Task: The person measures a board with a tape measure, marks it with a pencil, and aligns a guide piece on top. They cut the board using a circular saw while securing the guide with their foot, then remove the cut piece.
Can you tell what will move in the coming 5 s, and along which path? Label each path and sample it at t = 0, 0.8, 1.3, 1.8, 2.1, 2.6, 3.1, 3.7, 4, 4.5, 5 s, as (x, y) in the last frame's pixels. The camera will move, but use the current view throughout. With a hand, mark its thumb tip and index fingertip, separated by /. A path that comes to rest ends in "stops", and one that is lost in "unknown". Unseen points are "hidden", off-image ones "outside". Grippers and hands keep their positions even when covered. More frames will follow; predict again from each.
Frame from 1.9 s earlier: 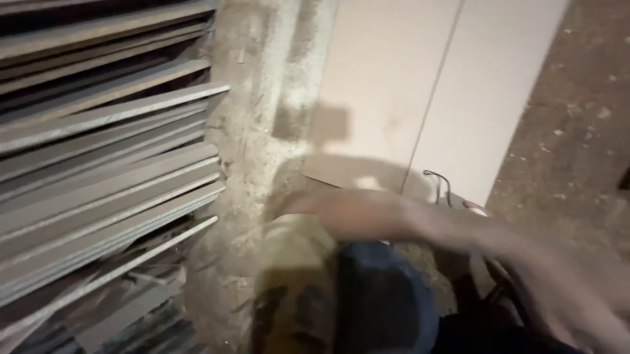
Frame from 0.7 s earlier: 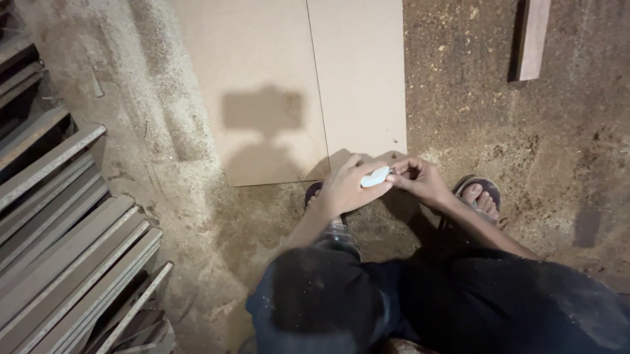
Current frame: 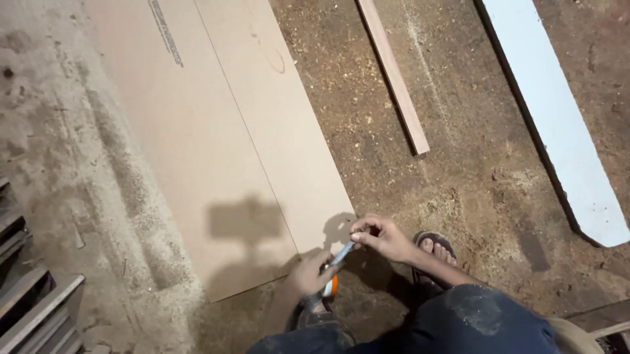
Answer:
white and orange tape measure: (330, 284) (306, 288) (268, 263) (291, 267) (292, 267) (267, 260) (264, 258) (262, 263) stops
short red and black pencil: hidden hidden hidden hidden hidden hidden hidden (290, 232) (323, 221) (313, 225) (317, 227)
left hand: (334, 270)/(331, 263) (309, 269)/(306, 268) (282, 251)/(277, 252) (298, 245)/(294, 245) (298, 246)/(295, 246) (279, 250)/(278, 250) (277, 249)/(276, 247) (292, 223)/(292, 228) (317, 213)/(324, 219) (327, 223)/(318, 222) (327, 228)/(319, 228)
right hand: (356, 238)/(352, 234) (360, 218)/(357, 208) (352, 251)/(355, 227) (352, 263)/(357, 229) (352, 261)/(355, 228) (353, 262)/(357, 229) (328, 262)/(326, 233) (313, 267)/(313, 234) (316, 266)/(318, 236) (316, 269)/(320, 238) (315, 270)/(322, 245)

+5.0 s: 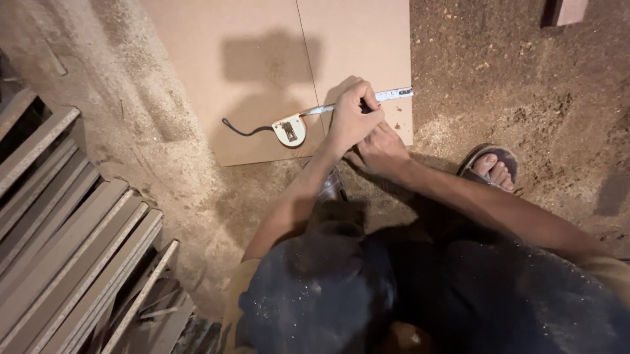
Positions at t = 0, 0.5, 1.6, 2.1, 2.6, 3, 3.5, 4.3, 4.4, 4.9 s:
white and orange tape measure: (289, 130) (289, 130) (289, 130) (289, 130) (289, 130) (289, 130) (289, 130) (287, 127) (282, 111) outside
left hand: (378, 109)/(367, 108) (382, 108)/(373, 108) (383, 110)/(374, 111) (382, 111)/(372, 113) (382, 113)/(371, 115) (382, 113)/(373, 117) (380, 113)/(371, 117) (312, 112)/(309, 111) (305, 93)/(305, 94) outside
right hand: (346, 154)/(361, 126) (348, 157)/(360, 134) (346, 157)/(359, 136) (348, 156)/(358, 137) (348, 158)/(357, 137) (348, 157)/(359, 141) (352, 155)/(365, 143) (370, 129)/(371, 97) (396, 95)/(405, 69) (413, 63)/(430, 40)

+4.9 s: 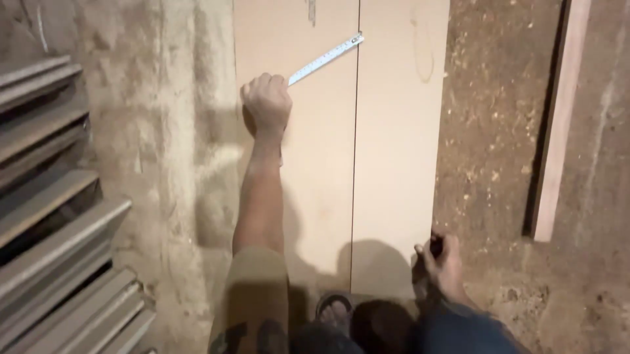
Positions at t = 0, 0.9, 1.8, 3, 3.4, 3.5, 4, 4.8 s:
white and orange tape measure: (268, 96) (257, 90) outside outside outside outside outside outside
left hand: (281, 77)/(280, 84) (272, 60)/(271, 64) outside outside outside outside outside outside
right hand: (419, 242)/(434, 228) outside outside outside outside outside outside outside

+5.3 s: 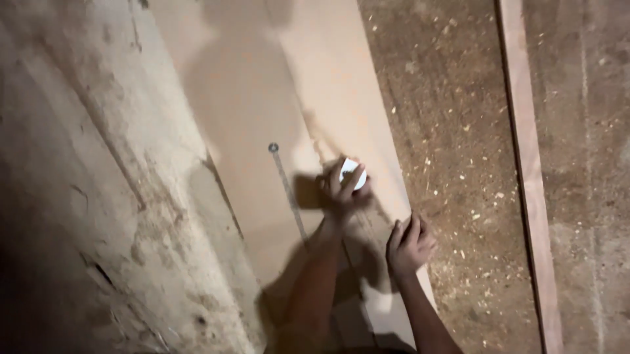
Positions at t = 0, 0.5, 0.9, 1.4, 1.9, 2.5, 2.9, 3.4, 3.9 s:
white and orange tape measure: (352, 174) (344, 177) (337, 180) (339, 195) (339, 186) (369, 299) (326, 272) (289, 168) (285, 153)
left hand: (369, 178)/(365, 168) (357, 178)/(352, 168) (355, 188)/(348, 175) (352, 195)/(345, 182) (351, 194)/(343, 177) (363, 313)/(366, 281) (345, 273)/(337, 254) (304, 151)/(298, 152) (302, 144)/(295, 147)
right hand: (398, 221)/(414, 212) (390, 224)/(404, 215) (394, 174)/(410, 159) (396, 186)/(409, 171) (405, 192)/(411, 179) (378, 276)/(375, 279) (418, 242)/(417, 240) (422, 157)/(440, 145) (413, 153)/(428, 144)

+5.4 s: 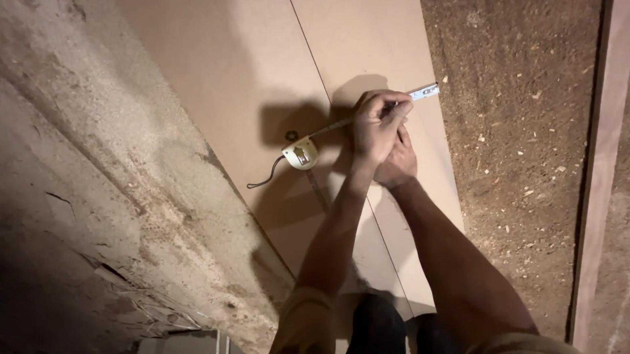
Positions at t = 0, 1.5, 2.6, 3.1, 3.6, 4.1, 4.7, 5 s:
white and orange tape measure: (301, 153) (301, 153) (314, 154) (375, 253) (399, 275) (405, 256) (374, 264) (304, 287)
left hand: (407, 105)/(403, 99) (405, 107)/(392, 114) (327, 145)/(328, 143) (365, 250)/(366, 243) (418, 275)/(420, 273) (413, 261)/(420, 260) (392, 265)/(392, 262) (319, 289)/(317, 285)
right hand: (360, 158)/(366, 124) (364, 160)/(369, 135) (362, 147)/(363, 124) (357, 152)/(363, 128) (420, 246)/(417, 241) (423, 292)/(425, 291) (416, 288)/(420, 283) (418, 302)/(419, 295)

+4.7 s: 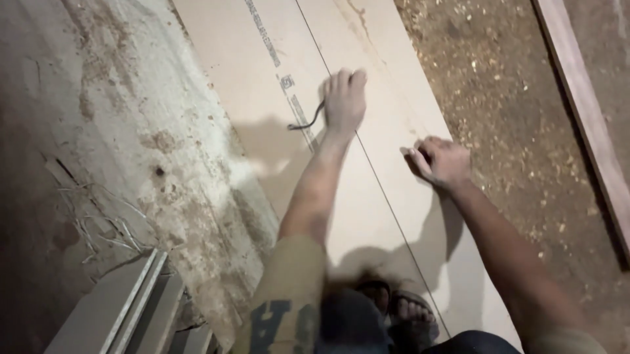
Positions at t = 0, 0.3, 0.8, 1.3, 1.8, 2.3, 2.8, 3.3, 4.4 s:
white and orange tape measure: (341, 90) (269, 185) (282, 200) stops
short red and black pencil: hidden hidden (534, 246) (473, 276) (437, 294) (414, 305) stops
long thin wooden strip: (592, 123) (592, 123) (592, 123) (592, 123) (554, 83) (547, 147) (346, 246) (293, 226) (343, 292)
left hand: (362, 84)/(361, 78) (286, 180)/(284, 173) (431, 162)/(431, 158) (401, 217)/(392, 213) (451, 231)/(444, 221) (603, 206)/(581, 207) (387, 270)/(372, 266) (345, 309)/(331, 307) outside/(603, 220)
right hand: (414, 150)/(421, 149) (419, 170)/(423, 168) (427, 353)/(417, 353) (590, 309)/(587, 299) (591, 199)/(611, 186) (575, 275)/(575, 247) outside outside outside

